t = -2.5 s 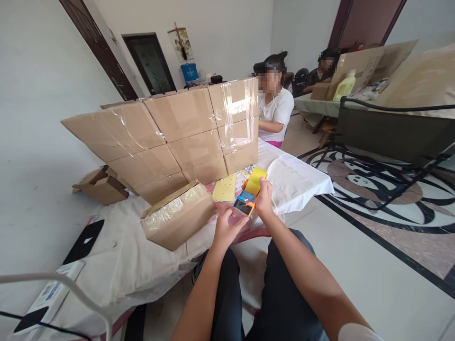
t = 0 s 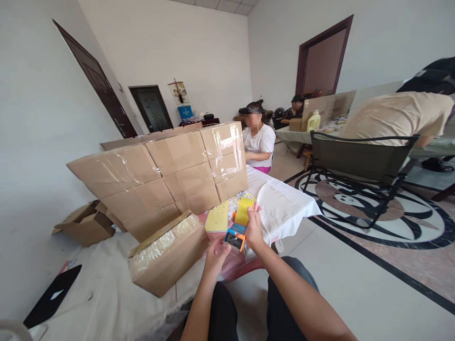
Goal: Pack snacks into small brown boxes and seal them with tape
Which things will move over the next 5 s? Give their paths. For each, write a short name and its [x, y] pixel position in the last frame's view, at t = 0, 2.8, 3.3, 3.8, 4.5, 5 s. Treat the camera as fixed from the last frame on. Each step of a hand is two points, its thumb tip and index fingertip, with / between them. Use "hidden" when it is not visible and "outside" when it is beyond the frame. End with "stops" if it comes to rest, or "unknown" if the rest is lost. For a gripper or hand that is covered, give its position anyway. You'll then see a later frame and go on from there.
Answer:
orange and blue tape dispenser with yellow roll: [240, 224] [240, 229] [239, 234] [240, 233] [241, 231] [246, 220]
left hand: [230, 244]/[230, 238] [230, 243]/[226, 253] [233, 248]/[225, 257] [239, 249]/[228, 258] [226, 242]/[227, 252] [216, 239]/[210, 228]

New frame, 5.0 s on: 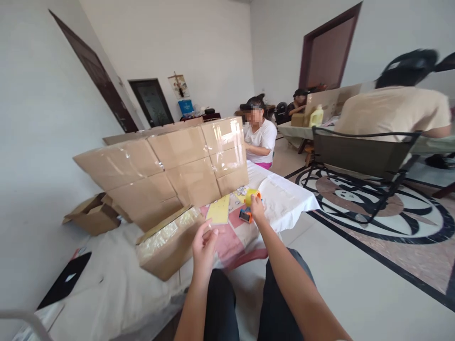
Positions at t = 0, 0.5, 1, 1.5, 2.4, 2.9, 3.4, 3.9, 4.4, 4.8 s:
small brown taped box: [169, 244] [169, 244] [173, 239] [176, 237] [174, 239] [172, 241] [173, 238] stops
strip of clear tape: [217, 230] [209, 225] [180, 224] [175, 220] hidden hidden hidden hidden hidden hidden
left hand: [216, 229]/[210, 220] [210, 229]/[206, 220] [175, 236]/[155, 221] [176, 241]/[175, 229] [189, 229]/[186, 225] stops

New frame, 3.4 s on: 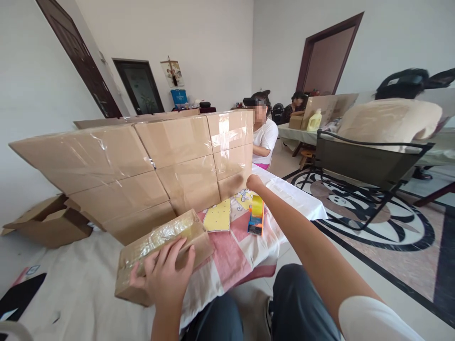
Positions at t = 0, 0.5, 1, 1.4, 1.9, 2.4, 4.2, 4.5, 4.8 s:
right hand: [242, 186]/[245, 184] [241, 186]/[243, 185] [242, 187]/[245, 185] [243, 183]/[246, 183] [244, 180]/[245, 183] [222, 218]/[223, 223] [216, 228]/[210, 226] unknown

